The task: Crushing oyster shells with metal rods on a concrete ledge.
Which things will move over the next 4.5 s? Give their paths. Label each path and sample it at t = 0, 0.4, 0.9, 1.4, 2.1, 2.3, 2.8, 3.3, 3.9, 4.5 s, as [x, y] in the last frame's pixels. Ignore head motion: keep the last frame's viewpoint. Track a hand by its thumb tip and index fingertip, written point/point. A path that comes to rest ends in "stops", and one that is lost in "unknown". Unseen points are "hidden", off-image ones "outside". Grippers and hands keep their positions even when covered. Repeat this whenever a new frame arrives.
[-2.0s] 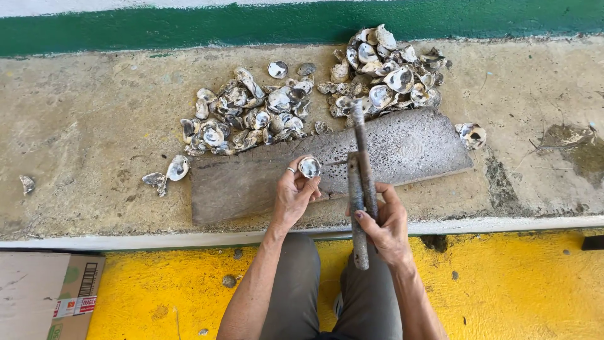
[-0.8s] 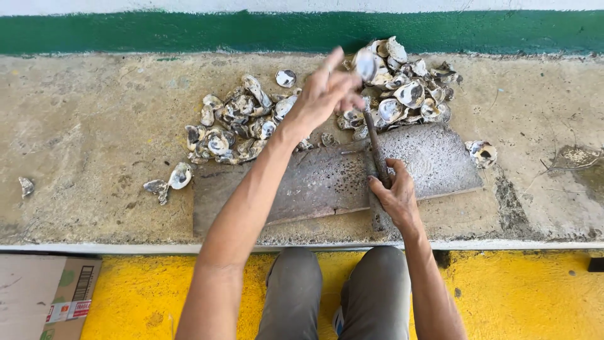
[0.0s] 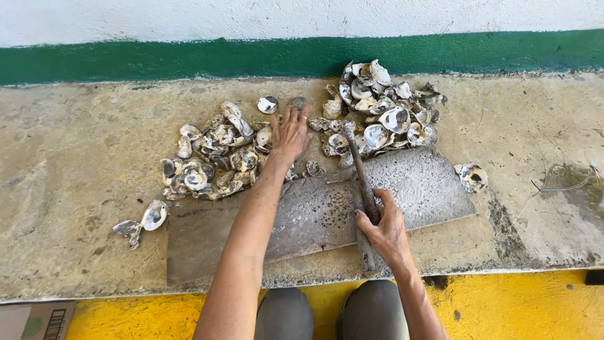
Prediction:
metal hammer with dark rod handle: [362, 175] [363, 173] [360, 178] [360, 177] [364, 174] [366, 181] [335, 210] [318, 214] [315, 213] [336, 226]
grey rod with punch nail: [362, 225] [361, 224] [359, 222] [358, 219] [361, 217] [363, 225] [350, 247] [342, 247] [335, 249] [295, 241]
white oyster shell with dark spot: hidden hidden [263, 128] [291, 185] [311, 213] [309, 215] [312, 217] [305, 218] [313, 237] [313, 237]
left hand: [311, 134]/[303, 102] [285, 123]/[287, 124] [274, 130]/[274, 124] [287, 180]/[298, 167] [299, 212]/[296, 194] [303, 212]/[304, 199] [310, 221]/[302, 197] [311, 221]/[300, 198] [348, 290]/[322, 248] [286, 262]/[285, 230]
right hand: [360, 212]/[373, 191] [358, 211]/[373, 190] [357, 212]/[371, 192] [357, 211]/[372, 190] [361, 211]/[374, 190] [361, 221]/[375, 199] [342, 246]/[353, 217] [333, 247]/[338, 220] [328, 246]/[335, 217] [354, 253]/[352, 223]

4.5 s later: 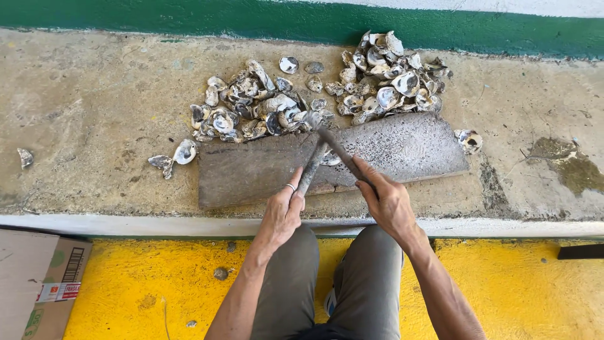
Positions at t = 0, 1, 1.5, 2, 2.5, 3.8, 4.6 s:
metal hammer with dark rod handle: [345, 159] [367, 131] [350, 155] [350, 157] [345, 156] [344, 158] [364, 123]
right hand: [359, 183]/[360, 155] [378, 174]/[381, 145] [367, 183]/[364, 156] [366, 185]/[362, 156] [359, 188]/[354, 159] [358, 185]/[352, 156] [377, 170]/[384, 142]

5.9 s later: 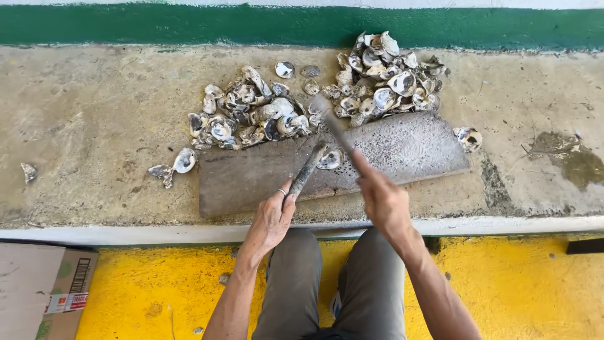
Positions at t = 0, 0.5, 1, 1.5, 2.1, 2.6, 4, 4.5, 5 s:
metal hammer with dark rod handle: [342, 140] [361, 141] [377, 150] [379, 153] [385, 154] stops
grey rod with punch nail: [302, 177] [335, 200] [355, 216] [360, 229] [360, 212] [358, 208] [356, 208] [337, 208] [306, 172]
white oyster shell with dark spot: [328, 160] [337, 157] [333, 164] [333, 171] [304, 156] [367, 76] hidden hidden hidden
left hand: [292, 196]/[292, 177] [335, 224]/[326, 193] [322, 187]/[314, 164] [342, 183]/[334, 156] [304, 154]/[306, 144] [339, 78]/[339, 59] [362, 223]/[349, 197] [327, 223]/[331, 207] [299, 183]/[298, 173]
right hand: [368, 175]/[370, 151] [351, 184]/[365, 170] [361, 189]/[369, 180] [364, 194]/[367, 182] [368, 190]/[375, 178] [367, 189]/[375, 179] [366, 189]/[375, 177] [371, 185]/[375, 179] [366, 186]/[375, 177]

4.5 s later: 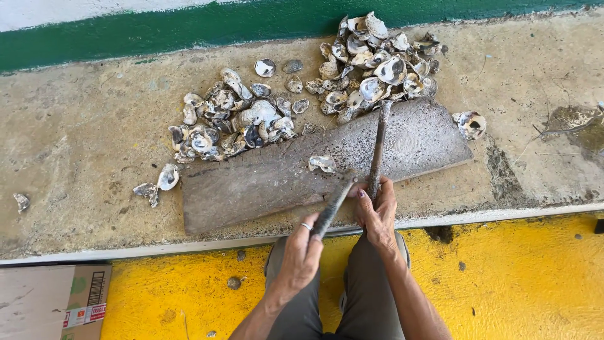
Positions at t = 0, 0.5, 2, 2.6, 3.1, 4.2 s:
metal hammer with dark rod handle: [378, 151] [376, 152] [350, 158] [344, 160] [338, 159] [367, 140]
grey rod with punch nail: [327, 217] [291, 182] stops
left hand: [316, 235]/[320, 216] [282, 195]/[283, 183] [287, 202]/[285, 186] stops
right hand: [362, 190]/[368, 181] [357, 192]/[367, 179] [368, 201]/[373, 170] [366, 209]/[369, 180] [370, 202]/[370, 176] [380, 206]/[380, 178]

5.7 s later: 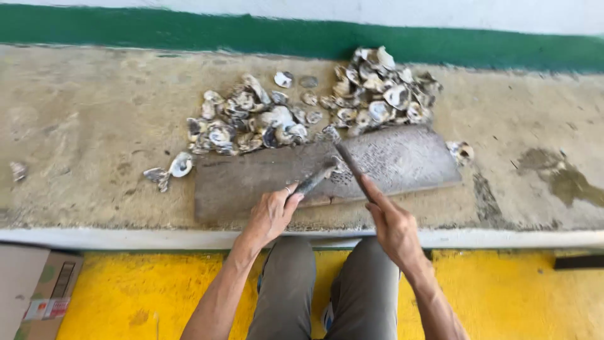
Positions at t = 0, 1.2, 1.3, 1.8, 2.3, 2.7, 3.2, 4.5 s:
metal hammer with dark rod handle: [351, 165] [352, 164] [354, 161] [351, 162] [347, 158] [375, 147] [354, 158] [359, 180]
right hand: [368, 201]/[368, 171] [365, 202]/[366, 175] [377, 207]/[371, 181] [371, 203]/[368, 175] [375, 197]/[376, 175] [383, 199]/[392, 173] [374, 203]/[376, 175] [359, 219]/[363, 207]

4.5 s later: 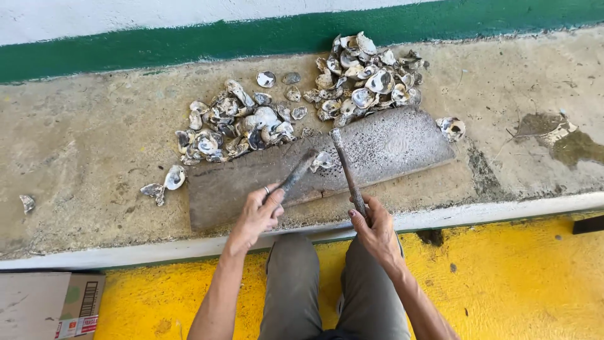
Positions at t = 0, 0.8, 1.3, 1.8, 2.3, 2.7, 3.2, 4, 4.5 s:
metal hammer with dark rod handle: [347, 172] [349, 161] [382, 151] [380, 153] [381, 152] [380, 149] [381, 147] [393, 151] [364, 157]
grey rod with punch nail: [289, 181] [320, 215] [352, 213] [353, 207] [355, 206] [354, 205] [354, 204] [358, 213] [313, 186]
ridged grey-white oyster shell: [322, 161] [322, 161] [321, 159] [309, 153] hidden hidden hidden hidden hidden
left hand: [281, 194]/[283, 185] [320, 228]/[312, 209] [328, 197]/[319, 174] [315, 162]/[309, 161] [304, 110]/[304, 103] [288, 98]/[298, 80] [290, 95]/[291, 84] [333, 184]/[329, 169] [311, 206]/[309, 185]
right hand: [351, 211]/[355, 198] [336, 205]/[344, 193] [364, 184]/[370, 180] [360, 183]/[367, 178] [360, 183]/[369, 177] [360, 182]/[368, 175] [361, 180]/[369, 175] [363, 189]/[377, 181] [359, 194]/[360, 186]

